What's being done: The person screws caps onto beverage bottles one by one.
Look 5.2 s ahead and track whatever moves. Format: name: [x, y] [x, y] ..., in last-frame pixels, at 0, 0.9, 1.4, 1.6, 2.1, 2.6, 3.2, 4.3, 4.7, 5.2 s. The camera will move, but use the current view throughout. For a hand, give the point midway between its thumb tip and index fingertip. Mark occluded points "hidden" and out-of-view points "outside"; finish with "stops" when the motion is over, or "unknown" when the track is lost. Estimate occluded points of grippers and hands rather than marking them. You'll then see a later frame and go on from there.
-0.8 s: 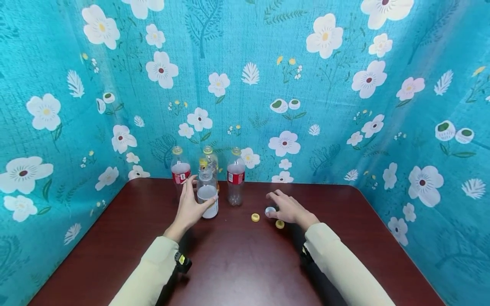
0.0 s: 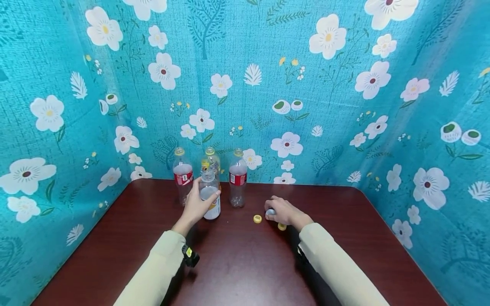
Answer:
clear bottle with white label: [210, 199] [210, 198] [214, 203] [217, 205] [230, 211] [242, 220] [249, 224] stops
white bottle cap: [270, 212] [272, 210] [273, 204] [274, 203] [274, 197] [273, 194] [261, 191] [254, 198] stops
left hand: [214, 185] [215, 185] [221, 188] [225, 190] [239, 196] [253, 208] [261, 211] stops
right hand: [270, 215] [273, 213] [273, 207] [274, 205] [275, 200] [273, 199] [261, 196] [254, 204] stops

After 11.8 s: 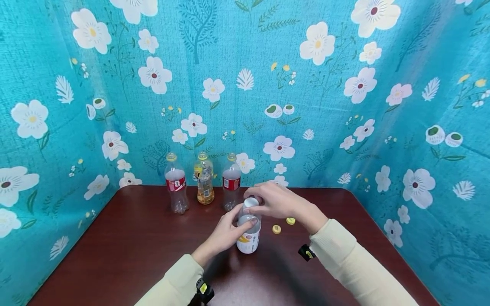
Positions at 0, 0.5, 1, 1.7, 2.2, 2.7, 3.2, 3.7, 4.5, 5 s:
clear bottle with white label: [248, 230] [248, 231] [247, 231] [213, 216] [175, 207] [155, 206] [143, 208] stops
white bottle cap: [251, 202] [250, 202] [250, 204] [212, 190] [168, 182] [148, 182] [134, 184] stops
left hand: [257, 212] [257, 212] [256, 212] [219, 198] [175, 188] [154, 188] [139, 190] [139, 190] [140, 182] [176, 182]
right hand: [249, 208] [249, 208] [252, 209] [278, 204] [289, 207] [293, 214] [288, 220] [279, 229] stops

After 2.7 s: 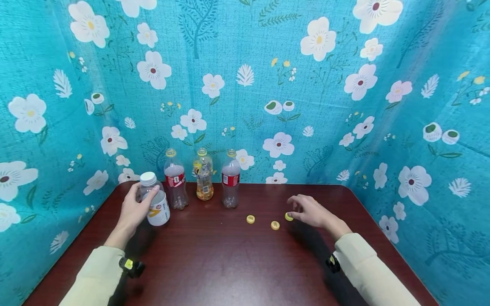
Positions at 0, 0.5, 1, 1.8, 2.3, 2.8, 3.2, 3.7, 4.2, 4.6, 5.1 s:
clear bottle with white label: [155, 202] [143, 204] stops
white bottle cap: [148, 178] [134, 180] stops
cola bottle with red label: [175, 180] [175, 180] [175, 180] [175, 180] [175, 180] [175, 180] [176, 180] [177, 180] [181, 185] [192, 193] [214, 205]
yellow bottle cap: [275, 224] [275, 224] [275, 224] [276, 224] [276, 223] [277, 224] [277, 220] [274, 215] [272, 209] [270, 204] [267, 198]
left hand: [153, 184] [138, 186] [139, 186] [139, 178] [175, 178] [180, 163] [178, 158] [181, 160] [189, 166] [202, 175] [226, 187]
right hand: [292, 210] [287, 216] [278, 225] [278, 226] [279, 226] [280, 227] [279, 224] [276, 220] [275, 214] [272, 209] [268, 204]

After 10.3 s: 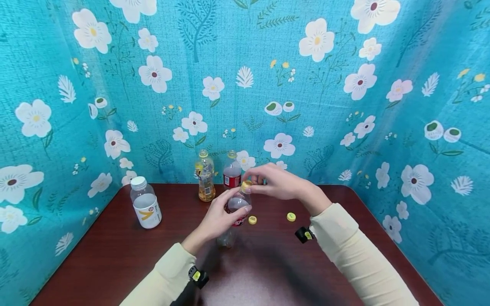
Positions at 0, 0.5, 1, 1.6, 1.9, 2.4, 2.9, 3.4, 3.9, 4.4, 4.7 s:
yellow bottle cap: [247, 184] [246, 185] [248, 185] [249, 187] [249, 186] [257, 191] [253, 188] stops
right hand: [248, 190] [245, 185] [251, 191] [250, 193] [252, 193] [260, 190] [254, 192] stops

